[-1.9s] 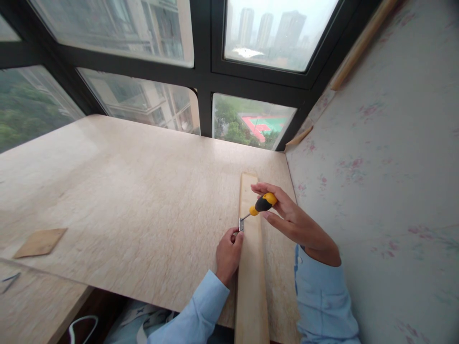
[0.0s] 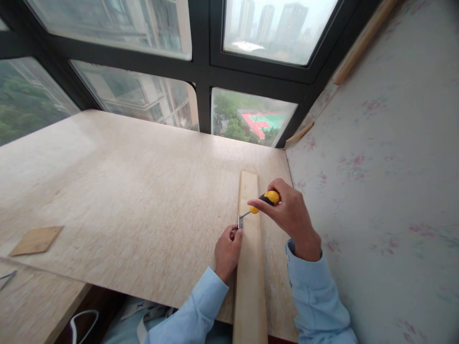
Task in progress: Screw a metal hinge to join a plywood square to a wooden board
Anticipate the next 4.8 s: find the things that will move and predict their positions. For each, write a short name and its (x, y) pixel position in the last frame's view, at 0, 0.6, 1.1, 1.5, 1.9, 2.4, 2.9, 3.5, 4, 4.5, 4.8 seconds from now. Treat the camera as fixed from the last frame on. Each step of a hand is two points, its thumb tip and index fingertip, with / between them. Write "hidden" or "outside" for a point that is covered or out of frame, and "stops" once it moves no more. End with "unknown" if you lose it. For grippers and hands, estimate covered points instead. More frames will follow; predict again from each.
yellow and black screwdriver: (263, 203) (264, 201) (262, 204) (269, 201) (281, 198) (279, 199) (276, 197) (260, 207) (270, 220) (250, 238) (230, 246)
metal screw: (7, 275) (7, 275) (7, 275) (7, 275) (7, 275) (7, 275) (7, 275) (7, 275) (7, 275) (7, 282) (16, 281)
left hand: (240, 230)/(240, 228) (240, 230)/(241, 228) (241, 231)/(241, 228) (242, 233)/(242, 227) (243, 235)/(241, 229) (243, 235)/(239, 231) (240, 225)/(236, 222) (212, 235)/(213, 228) (49, 252)/(56, 245) outside/(2, 282) outside/(11, 285)
right hand: (251, 203)/(268, 197) (255, 206)/(272, 198) (264, 211)/(259, 186) (266, 196)/(283, 196) (280, 191)/(295, 191) (278, 191)/(292, 192) (278, 188)/(292, 189) (272, 196)/(276, 195) (277, 208)/(276, 205) (245, 220)/(247, 217) (221, 225)/(229, 220)

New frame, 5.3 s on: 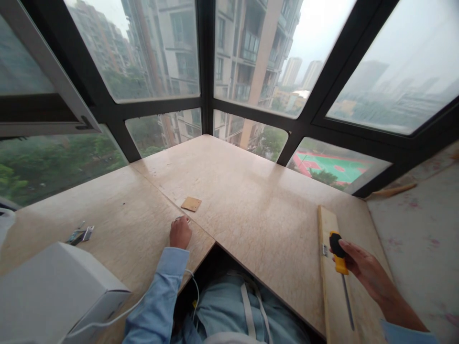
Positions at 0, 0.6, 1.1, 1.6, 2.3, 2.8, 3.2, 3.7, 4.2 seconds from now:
yellow and black screwdriver: (341, 266) (348, 274) (353, 273) (356, 275) (350, 276) (347, 273) (329, 258) (320, 248) (331, 252)
plywood square: (191, 204) (191, 204) (193, 204) (193, 205) (192, 204) (193, 203) (193, 201) (203, 200) (203, 201)
metal screw: (186, 219) (186, 206) hidden hidden hidden hidden hidden hidden hidden
left hand: (184, 224)/(189, 221) (189, 207)/(188, 205) (191, 198)/(187, 201) (188, 213)/(194, 201) (190, 211)/(191, 197) (190, 210)/(192, 196) (197, 207)/(190, 197) (209, 206)/(200, 199) (210, 205)/(199, 201)
right hand: (338, 243)/(333, 244) (344, 249)/(338, 250) (351, 253)/(345, 253) (353, 256)/(347, 257) (347, 257)/(340, 258) (346, 253)/(338, 254) (329, 239)/(324, 240) (320, 230)/(314, 232) (332, 232)/(325, 234)

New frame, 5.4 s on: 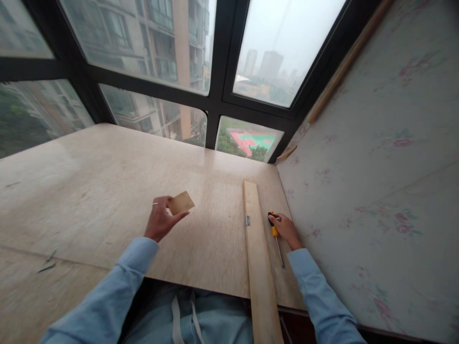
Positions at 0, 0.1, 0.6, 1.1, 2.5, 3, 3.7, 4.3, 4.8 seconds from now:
yellow and black screwdriver: (275, 232) (274, 231) (273, 231) (273, 230) (271, 219) stops
plywood square: (181, 203) (203, 211) (231, 223) (231, 222) (232, 222) (236, 217) stops
left hand: (187, 211)/(173, 199) (208, 220)/(197, 205) (231, 233)/(227, 216) (232, 230)/(225, 213) (233, 231)/(228, 211) (237, 220)/(230, 207) stops
right hand: (270, 215)/(271, 218) (269, 216)/(270, 217) (268, 216)/(270, 219) (270, 218)/(273, 216) (246, 226)/(243, 215) (245, 226)/(241, 215) (243, 230)/(240, 213) (243, 230)/(241, 213) (243, 230)/(243, 218)

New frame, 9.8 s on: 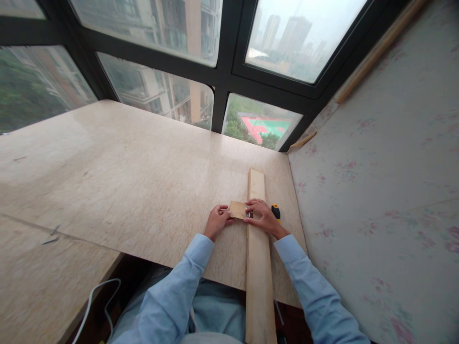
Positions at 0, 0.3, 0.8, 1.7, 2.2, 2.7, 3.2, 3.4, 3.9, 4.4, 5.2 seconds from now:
metal screw: (50, 241) (50, 241) (50, 241) (53, 241) (165, 201) (242, 195) (249, 204) stops
left hand: (231, 212)/(228, 208) (209, 211)/(207, 207) (87, 232)/(89, 223) (57, 248)/(63, 248) (168, 204)/(168, 198) (247, 197)/(242, 190) (250, 201)/(252, 201) (247, 202)/(251, 202) (247, 204)/(251, 205) (249, 207)/(253, 209) (247, 206)/(252, 205)

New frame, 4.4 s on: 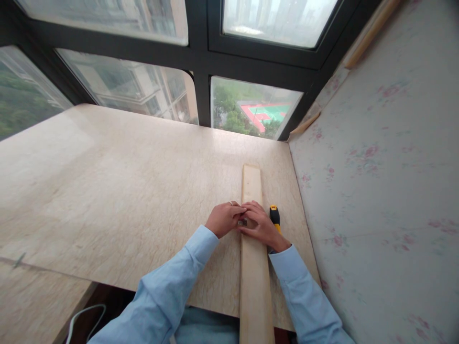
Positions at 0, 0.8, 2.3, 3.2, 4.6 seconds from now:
plywood square: (236, 224) (236, 225) (229, 215) stops
left hand: (241, 214)/(247, 215) (238, 213)/(245, 211) (240, 221)/(234, 212) stops
right hand: (238, 230)/(238, 218) (238, 229)/(239, 219) (239, 226)/(244, 218) (242, 214)/(241, 214) (241, 213)/(244, 214)

